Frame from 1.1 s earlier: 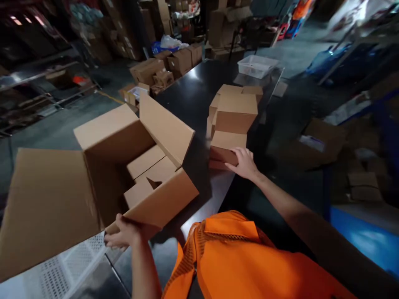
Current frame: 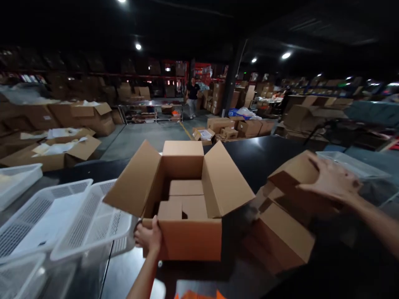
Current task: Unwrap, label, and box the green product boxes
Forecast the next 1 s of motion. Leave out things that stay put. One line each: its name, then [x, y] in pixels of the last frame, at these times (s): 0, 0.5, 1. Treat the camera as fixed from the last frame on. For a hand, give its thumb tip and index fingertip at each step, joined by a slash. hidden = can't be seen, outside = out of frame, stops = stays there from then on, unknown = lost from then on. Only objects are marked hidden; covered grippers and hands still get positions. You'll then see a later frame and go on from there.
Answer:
small brown cardboard box: [304, 183] [187, 181] [191, 208]
right hand: [297, 176]/[308, 154] [191, 192]/[180, 167] [194, 223]/[184, 201]

